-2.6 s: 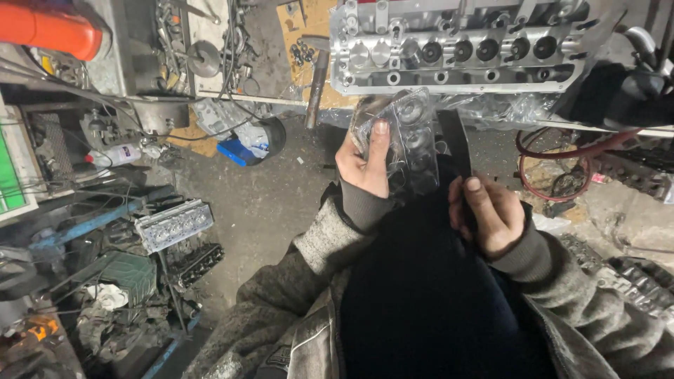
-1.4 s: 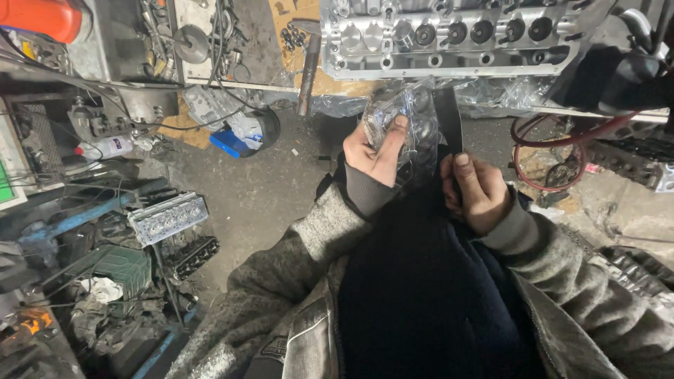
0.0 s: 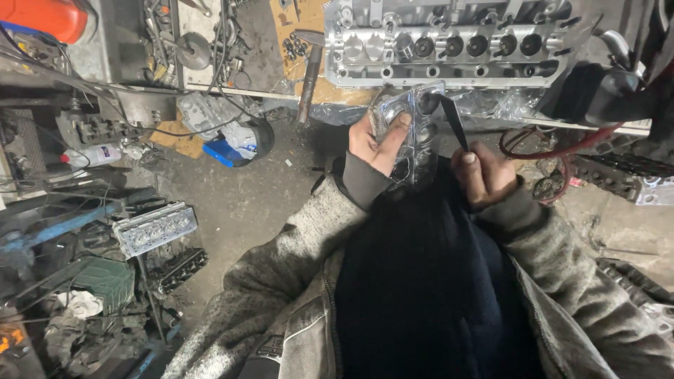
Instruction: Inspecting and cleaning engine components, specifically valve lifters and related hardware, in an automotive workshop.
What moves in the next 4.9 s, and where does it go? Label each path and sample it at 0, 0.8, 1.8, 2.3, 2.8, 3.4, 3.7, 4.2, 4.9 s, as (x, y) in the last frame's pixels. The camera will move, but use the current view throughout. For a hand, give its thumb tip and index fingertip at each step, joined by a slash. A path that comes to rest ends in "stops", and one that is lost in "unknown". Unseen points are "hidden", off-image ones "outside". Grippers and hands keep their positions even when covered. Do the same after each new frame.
clear plastic blister pack of valve lifters: (412, 134) (409, 124) (394, 136) (388, 142) (390, 141) (386, 145) (385, 141) (385, 128) (386, 143)
flat metal scraper: (459, 135) (460, 125) (449, 145) (439, 147) (439, 142) (438, 143) (451, 131) (443, 137) (440, 142)
left hand: (407, 120)/(406, 112) (405, 115)/(404, 107) (382, 124)/(389, 118) (392, 141)/(393, 130) (393, 139)/(396, 126) (388, 139)/(392, 127) (388, 138)/(393, 125) (393, 132)/(387, 119) (392, 143)/(393, 130)
right hand: (473, 148)/(458, 166) (473, 141)/(452, 162) (462, 163)/(445, 179) (450, 163)/(447, 168) (449, 161)/(447, 171) (446, 157)/(447, 171) (471, 141)/(458, 172) (454, 153)/(440, 180) (451, 154)/(450, 168)

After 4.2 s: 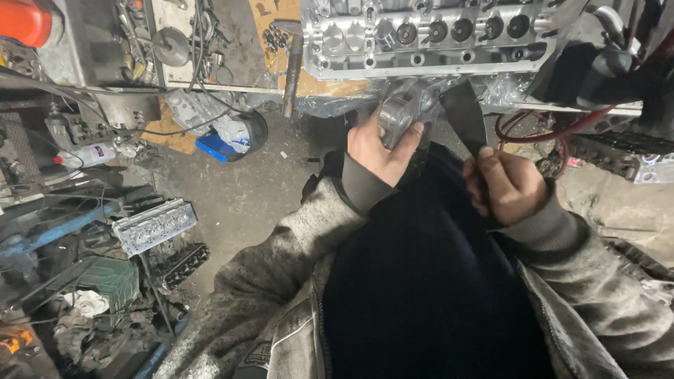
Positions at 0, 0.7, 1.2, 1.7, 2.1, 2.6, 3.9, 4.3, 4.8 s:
clear plastic blister pack of valve lifters: (410, 124) (410, 140) (412, 139) (411, 147) (417, 147) (412, 144) (419, 152) stops
flat metal scraper: (471, 131) (464, 135) (464, 128) (466, 127) (476, 133) (467, 141) (467, 132) (480, 159) (476, 164)
left hand: (419, 128)/(411, 114) (418, 140)/(417, 125) (419, 139)/(418, 125) (416, 137)/(417, 125) (420, 141)/(417, 127) (420, 137)/(417, 124) (420, 138)/(422, 132) (420, 152)/(423, 141) (422, 152)/(423, 141)
right hand: (484, 148)/(468, 177) (477, 148)/(476, 161) (473, 146)/(467, 174) (473, 138)/(483, 146) (484, 146)/(486, 153) (473, 157)/(463, 187) (471, 147)/(478, 159) (487, 176)/(496, 188) (479, 178)/(490, 195)

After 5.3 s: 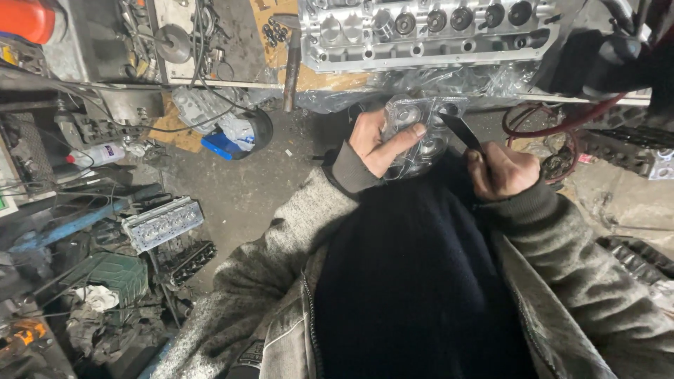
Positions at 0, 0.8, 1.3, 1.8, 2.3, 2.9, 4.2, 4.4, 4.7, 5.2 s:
clear plastic blister pack of valve lifters: (420, 136) (412, 123) (418, 128) (426, 116) (432, 110) (435, 112) (427, 104) (423, 106) (419, 104) (427, 128)
flat metal scraper: (467, 139) (463, 146) (476, 145) (455, 133) (450, 135) (446, 131) (454, 112) (453, 110) (448, 113) (472, 133)
left hand: (419, 132)/(421, 121) (421, 132)/(418, 118) (424, 138)/(424, 117) (429, 114)/(422, 112) (421, 112)/(419, 114) (429, 114)/(419, 99) (430, 111)/(417, 101) (430, 111)/(420, 103) (427, 107)/(417, 106) (423, 122)/(416, 97)
right hand: (475, 151)/(484, 163) (468, 162)/(479, 181) (485, 168)/(484, 179) (459, 155)/(465, 174) (453, 154)/(463, 177) (447, 154)/(453, 167) (453, 134)/(460, 150) (452, 130)/(452, 152) (457, 128)/(449, 155) (481, 151)/(462, 184)

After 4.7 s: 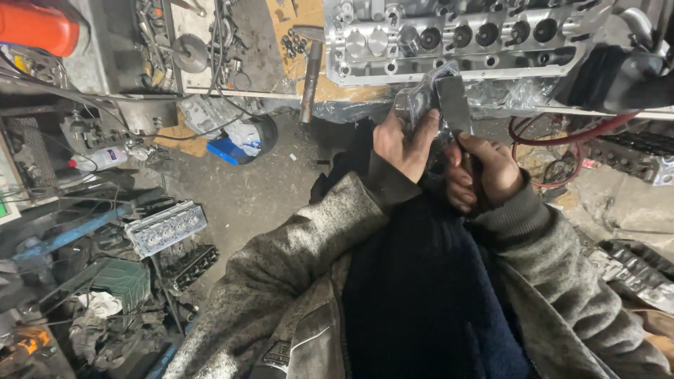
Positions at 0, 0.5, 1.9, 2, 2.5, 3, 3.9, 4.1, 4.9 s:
clear plastic blister pack of valve lifters: (428, 111) (435, 134) (451, 155) (453, 153) (451, 144) (449, 141) (449, 164) (448, 165) (443, 171)
flat metal scraper: (456, 120) (480, 140) (502, 150) (507, 151) (496, 142) (496, 138) (530, 144) (528, 140) (515, 150)
left hand: (436, 113)/(425, 112) (433, 128)/(425, 104) (449, 137)/(448, 120) (450, 139)/(447, 113) (449, 137)/(443, 125) (447, 138)/(443, 122) (451, 157)/(453, 144) (454, 168)/(455, 156) (448, 163)/(450, 151)
right hand: (465, 135)/(456, 161) (489, 159)/(469, 191) (499, 158)/(502, 185) (501, 162)/(505, 193) (494, 157)/(477, 191) (491, 151)/(490, 180) (532, 165)/(540, 192) (526, 162)/(537, 187) (514, 165)/(519, 189)

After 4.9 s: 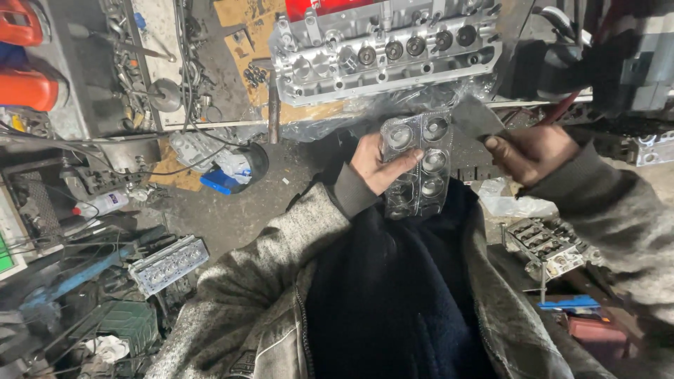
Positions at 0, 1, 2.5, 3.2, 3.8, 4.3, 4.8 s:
clear plastic blister pack of valve lifters: (416, 164) (415, 164) (398, 139) (404, 134) (411, 118) (395, 122) (369, 166)
flat metal scraper: (485, 128) (478, 130) (442, 140) (448, 138) (442, 143) (441, 143) (452, 169)
left hand: (418, 155)/(418, 143) (419, 149)/(416, 142) (407, 145)/(397, 123) (423, 142)/(413, 105) (409, 148)/(394, 104) (390, 144)/(376, 108) (382, 136)/(371, 129)
right hand: (488, 144)/(502, 166) (484, 145)/(495, 162) (446, 148)/(444, 177) (448, 152)/(450, 187) (454, 149)/(449, 186) (462, 150)/(471, 177) (463, 173)/(472, 192)

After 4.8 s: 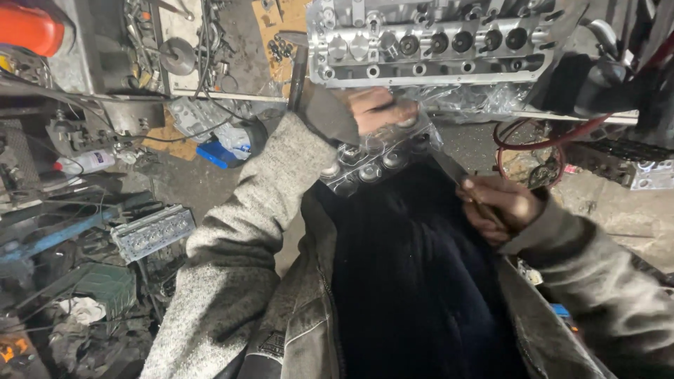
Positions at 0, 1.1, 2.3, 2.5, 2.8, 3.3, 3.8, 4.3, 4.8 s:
clear plastic blister pack of valve lifters: (379, 154) (379, 160) (383, 150) (383, 143) (390, 144) (409, 138) (402, 139) (387, 139) (385, 137)
flat metal scraper: (459, 177) (454, 170) (436, 162) (434, 157) (428, 146) (436, 126) (434, 123) (497, 41) (514, 39)
left hand: (401, 127)/(390, 118) (422, 126)/(394, 111) (407, 115)/(397, 119) (392, 100)/(391, 103) (381, 77)/(383, 84) (383, 98)/(389, 119) (381, 112)/(382, 98) (355, 100)/(367, 125) (362, 100)/(361, 129)
right hand: (469, 183)/(471, 204) (465, 168)/(469, 165) (451, 168)/(453, 170) (443, 164)/(449, 176) (437, 150)/(440, 168) (443, 134)/(445, 146) (439, 140)/(439, 135) (503, 56)/(507, 38) (512, 56)/(534, 56)

